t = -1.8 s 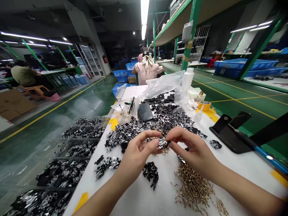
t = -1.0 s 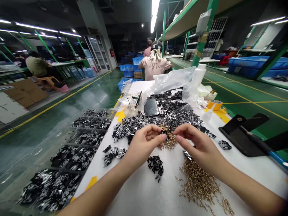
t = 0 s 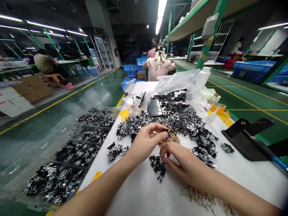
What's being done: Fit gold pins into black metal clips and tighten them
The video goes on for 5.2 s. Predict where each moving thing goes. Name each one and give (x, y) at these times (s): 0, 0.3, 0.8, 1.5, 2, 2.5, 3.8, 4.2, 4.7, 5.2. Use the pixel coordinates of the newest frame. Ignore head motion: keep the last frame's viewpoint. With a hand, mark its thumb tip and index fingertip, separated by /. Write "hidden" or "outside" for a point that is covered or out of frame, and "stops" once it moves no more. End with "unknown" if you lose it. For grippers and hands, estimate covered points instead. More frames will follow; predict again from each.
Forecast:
black metal clip: (165, 132) (165, 133) (167, 139) (168, 142) (169, 141) (171, 144) (169, 145) (171, 144) (174, 142) (173, 141)
left hand: (170, 133)/(169, 131) (168, 136)/(169, 132) (170, 142)/(174, 139) (172, 145)/(176, 141) (172, 144)/(175, 140) (173, 145)/(176, 143) (171, 151)/(177, 140) (172, 146)/(171, 141) (172, 145)/(164, 147) (174, 143)/(163, 145)
right hand: (168, 158)/(165, 161) (175, 147)/(173, 149) (178, 142)/(174, 143) (176, 142)/(178, 144) (176, 141)/(176, 144) (177, 144)/(179, 149) (174, 145)/(174, 146) (179, 137)/(180, 141) (275, 134)/(258, 129) outside/(260, 152)

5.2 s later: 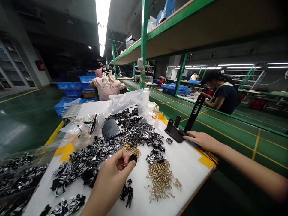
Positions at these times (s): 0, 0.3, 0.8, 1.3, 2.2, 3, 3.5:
black metal clip: (133, 159) (134, 160) (135, 161) (136, 164) (138, 165) stops
blue-handled soldering iron: (202, 149) (199, 151) hidden (160, 178) (162, 178) (165, 175) hidden
left hand: (134, 161)/(125, 168) (134, 161)/(125, 169) (135, 164)/(120, 172) (136, 167)/(122, 176) (136, 170)/(123, 179) (137, 167)/(121, 176) (139, 168)/(121, 177)
right hand: (196, 138)/(185, 138) (197, 143)/(192, 144) (187, 160)/(182, 163) (178, 175)/(174, 183) (178, 175)/(175, 185) (181, 176)/(178, 184) (184, 172)/(181, 182)

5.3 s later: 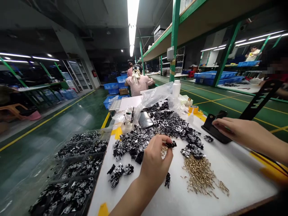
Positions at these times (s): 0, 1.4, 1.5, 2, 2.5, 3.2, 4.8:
black metal clip: (171, 145) (134, 157) (133, 159) hidden hidden hidden hidden
blue-handled soldering iron: (245, 142) hidden hidden hidden (235, 137) stops
black metal clip: hidden hidden hidden hidden (187, 151) (175, 147) hidden
left hand: (168, 149)/(172, 145) (134, 161)/(135, 158) (131, 164)/(134, 160) (141, 149)/(138, 155) (181, 160)/(184, 160) (179, 153)/(179, 146) unknown
right hand: (212, 127)/(208, 126) (176, 151)/(169, 142) (176, 152)/(169, 142) (183, 134)/(180, 135) (187, 156)/(186, 151) (177, 142)/(181, 147) (175, 143)/(176, 147)

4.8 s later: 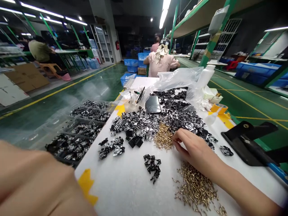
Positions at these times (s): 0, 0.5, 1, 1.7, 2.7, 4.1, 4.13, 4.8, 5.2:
black metal clip: hidden hidden hidden (186, 171) (167, 135) (170, 138) (170, 138) (171, 140) (173, 139)
small gold pin: hidden (173, 142) (178, 136) (186, 125) (182, 131) (174, 138) (174, 137) (174, 139) hidden
right hand: (177, 141)/(177, 145) (177, 143)/(178, 146) (176, 141)/(171, 140) (189, 127)/(184, 122) (186, 129)/(184, 130) (179, 138)/(177, 139) (179, 138)/(177, 139) (178, 139)/(176, 143) (180, 137)/(178, 139)

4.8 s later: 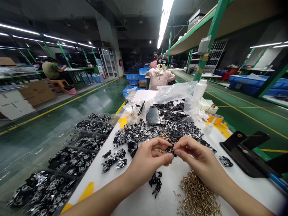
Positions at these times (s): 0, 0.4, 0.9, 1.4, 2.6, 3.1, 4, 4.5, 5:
black metal clip: (170, 151) (172, 150) (174, 154) (174, 154) (174, 149) (177, 152) (176, 151) (174, 153) (177, 153)
left hand: (177, 156)/(172, 148) (171, 146)/(176, 144) (173, 152)/(174, 149) (174, 154)/(174, 149) (174, 150)/(173, 141) (175, 156)/(172, 144) (169, 158)/(176, 160) (168, 159)/(172, 164) (168, 157)/(174, 163)
right hand: (177, 150)/(175, 154) (178, 148)/(177, 150) (178, 150)/(177, 151) (179, 152)/(177, 154) (185, 158)/(175, 149) (180, 159)/(176, 152) (184, 159)/(177, 157) (183, 159)/(177, 159) (184, 159)/(178, 150)

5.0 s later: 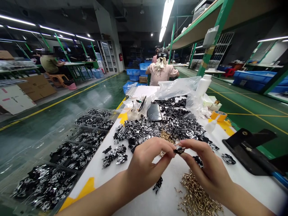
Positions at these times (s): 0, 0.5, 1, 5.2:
black metal clip: (179, 150) (179, 152) (179, 153) (175, 157)
left hand: (170, 155)/(176, 161) (171, 158)/(177, 164) (172, 162)/(180, 160) (178, 162)/(178, 153)
right hand: (186, 157)/(181, 148) (188, 159)/(177, 150) (192, 161)/(181, 152) unknown

